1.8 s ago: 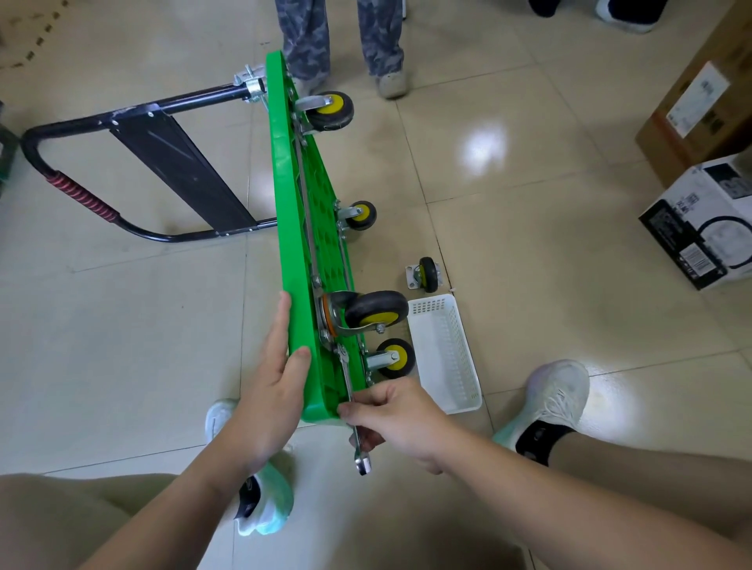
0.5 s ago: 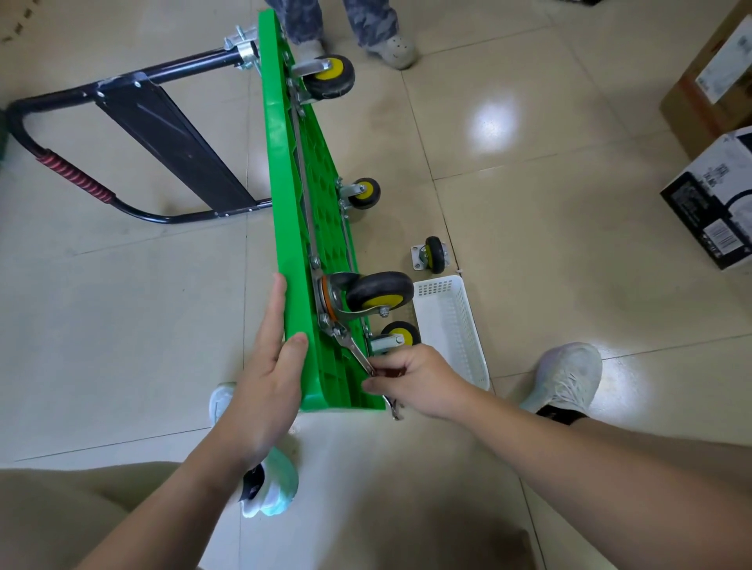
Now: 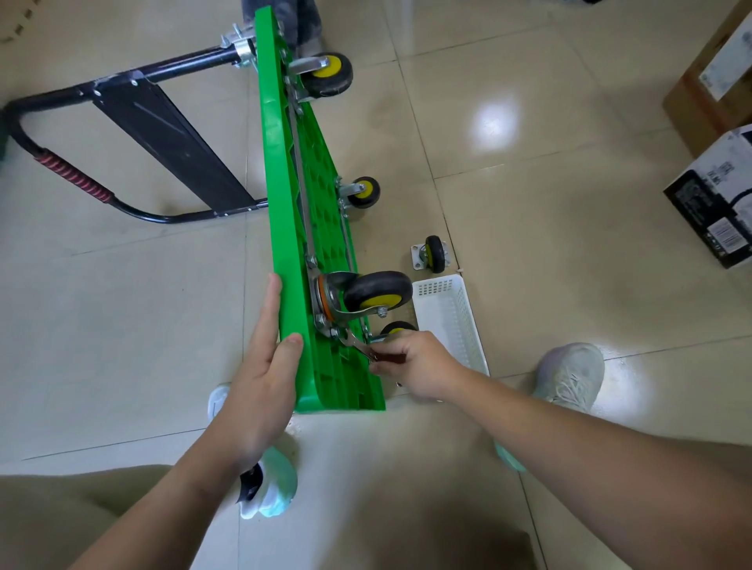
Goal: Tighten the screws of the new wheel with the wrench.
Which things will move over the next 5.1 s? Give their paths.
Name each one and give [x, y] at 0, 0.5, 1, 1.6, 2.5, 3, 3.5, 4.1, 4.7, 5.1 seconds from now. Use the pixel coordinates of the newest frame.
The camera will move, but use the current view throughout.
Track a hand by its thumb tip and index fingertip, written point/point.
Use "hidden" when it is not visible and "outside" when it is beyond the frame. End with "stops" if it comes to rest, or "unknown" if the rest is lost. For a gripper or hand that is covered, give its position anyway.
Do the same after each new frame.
silver open-end wrench: [374, 355] [362, 359] [353, 391] [377, 370] [363, 352] [358, 357] [351, 390] [385, 373] [364, 353] [362, 356]
right hand: [368, 367]/[362, 352] [358, 374]/[354, 355] [342, 398]/[340, 394] [373, 386]/[368, 366] [361, 368]/[359, 347] [356, 378]/[354, 354] [338, 398]/[338, 393] [379, 393]/[375, 369] [358, 368]/[352, 341] [359, 372]/[357, 356]

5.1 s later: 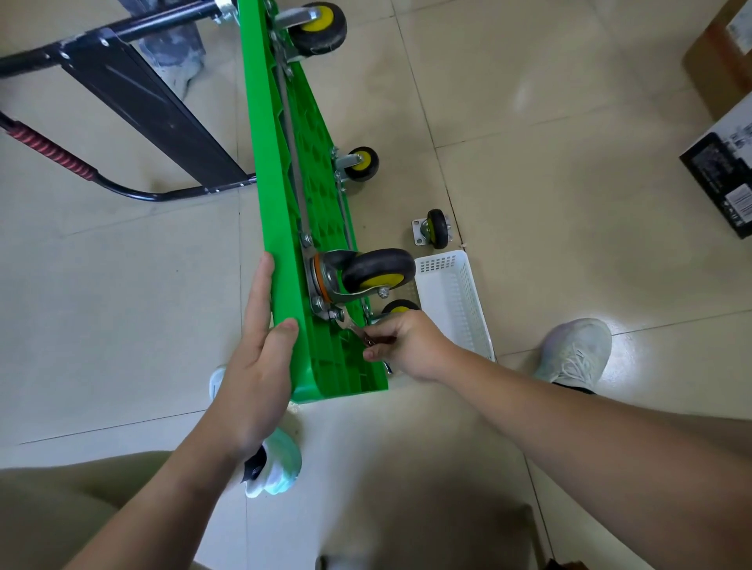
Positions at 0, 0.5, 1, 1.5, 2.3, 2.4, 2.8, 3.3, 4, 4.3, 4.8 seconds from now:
silver open-end wrench: [364, 337] [364, 338] [364, 337] [365, 363] [387, 347] [382, 342] [366, 334] [362, 352] [346, 372] [367, 381] [379, 336]
right hand: [362, 355]/[359, 338] [362, 352]/[353, 337] [363, 344]/[354, 336] [353, 374]/[353, 368] [380, 364]/[373, 344] [376, 357]/[372, 337] [362, 347]/[357, 329] [358, 367]/[355, 347] [327, 375]/[333, 374] [356, 388]/[362, 393] [372, 352]/[368, 330]

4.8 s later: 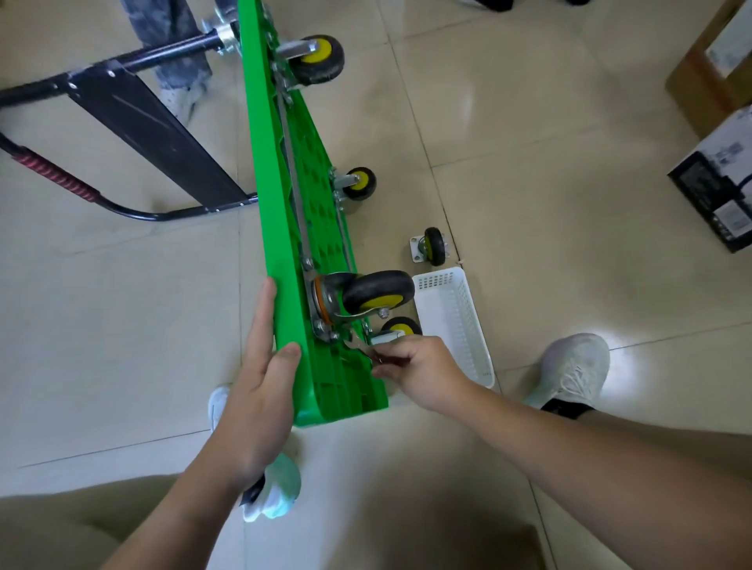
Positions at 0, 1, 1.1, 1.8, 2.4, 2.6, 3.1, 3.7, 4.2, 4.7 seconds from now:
silver open-end wrench: [377, 357] [362, 348] [357, 361] [357, 396] [376, 357] [370, 347] [363, 338] [363, 353] [364, 337] [364, 350]
right hand: [371, 373]/[367, 352] [356, 362]/[351, 341] [353, 376]/[352, 355] [346, 406]/[348, 403] [368, 373]/[365, 350] [367, 359]/[363, 339] [366, 341]/[358, 323] [361, 366]/[356, 345] [363, 345]/[352, 330] [370, 352]/[363, 346]

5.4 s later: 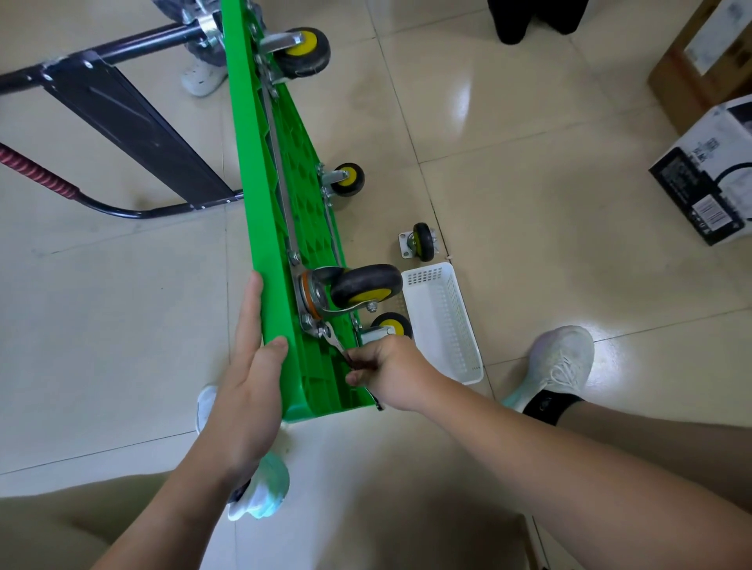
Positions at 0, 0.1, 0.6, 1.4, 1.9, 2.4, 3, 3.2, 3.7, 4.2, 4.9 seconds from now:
silver open-end wrench: [349, 361] [350, 362] [352, 379] [338, 385] [337, 382] [347, 379] [366, 357] [361, 353] [354, 343] [353, 337] [357, 348]
right hand: [348, 374]/[343, 357] [345, 377]/[342, 357] [343, 389]/[337, 366] [325, 398]/[327, 395] [318, 388]/[324, 389] [339, 389]/[339, 391] [368, 377]/[361, 355] [365, 373]/[358, 351] [360, 359]/[354, 341] [361, 341]/[348, 331] [355, 358]/[350, 345]

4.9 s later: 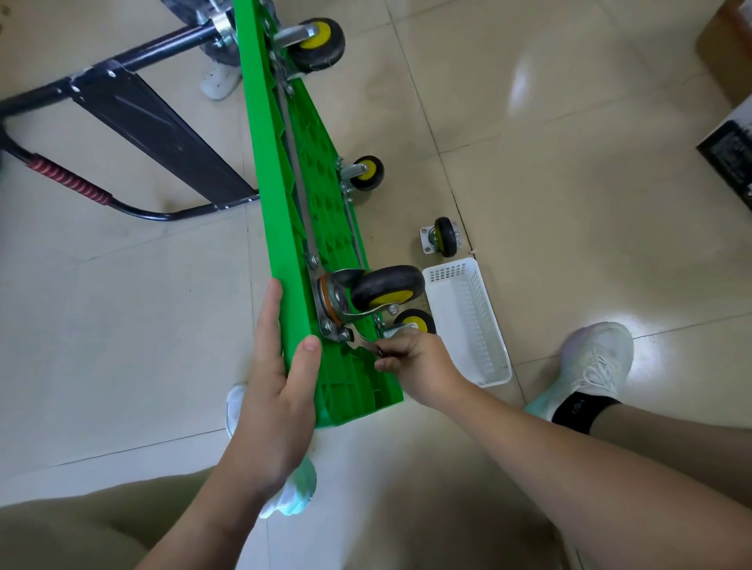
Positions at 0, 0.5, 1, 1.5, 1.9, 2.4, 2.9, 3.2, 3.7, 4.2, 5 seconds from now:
silver open-end wrench: [378, 350] [412, 345] [404, 233] [400, 147] [356, 112] [330, 179] [315, 200] [308, 201] [305, 204] [315, 207] [336, 225]
left hand: [307, 334]/[274, 279] [296, 323]/[273, 264] [293, 305]/[280, 236] [291, 297]/[278, 229] [281, 289]/[279, 218] [288, 285]/[286, 220] [288, 277]/[282, 217] [289, 280]/[282, 214] [290, 284]/[284, 217] [293, 292]/[284, 224] [288, 290]/[287, 224]
right hand: [376, 360]/[371, 346] [416, 360]/[413, 355] [402, 253]/[403, 243] [410, 150]/[411, 129] [358, 84]/[369, 85] [330, 158]/[315, 153] [305, 184]/[299, 174] [295, 189]/[286, 174] [293, 196]/[288, 180] [305, 195]/[311, 190] [326, 211]/[336, 214]

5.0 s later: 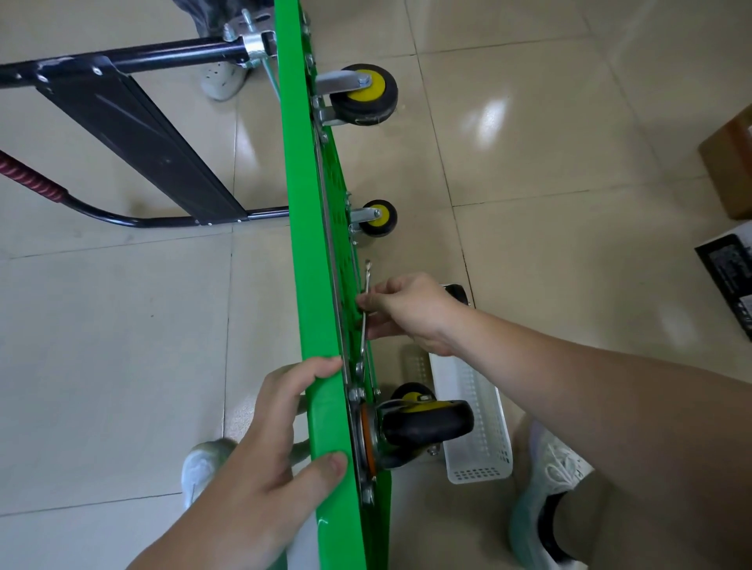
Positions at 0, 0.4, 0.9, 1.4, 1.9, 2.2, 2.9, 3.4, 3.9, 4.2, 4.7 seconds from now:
silver open-end wrench: [364, 317] [360, 310] [358, 324] [361, 319] [368, 306] [368, 293] [363, 321] [360, 336] [376, 317] [370, 311] [354, 321]
left hand: [338, 477]/[336, 366] [336, 473]/[333, 361] [337, 478]/[338, 369] [340, 481]/[338, 369] [340, 473]/[338, 363] [336, 461]/[341, 363] [335, 437]/[337, 326] [334, 411]/[331, 304] stops
right hand: [357, 303]/[363, 301] [355, 307]/[352, 286] [349, 328]/[352, 307] [354, 316]/[357, 308] [361, 299]/[363, 298] [362, 302]/[359, 277] [356, 339]/[357, 312] [351, 334]/[352, 320] [371, 309]/[371, 301] [361, 318]/[371, 297] [340, 331]/[349, 308]

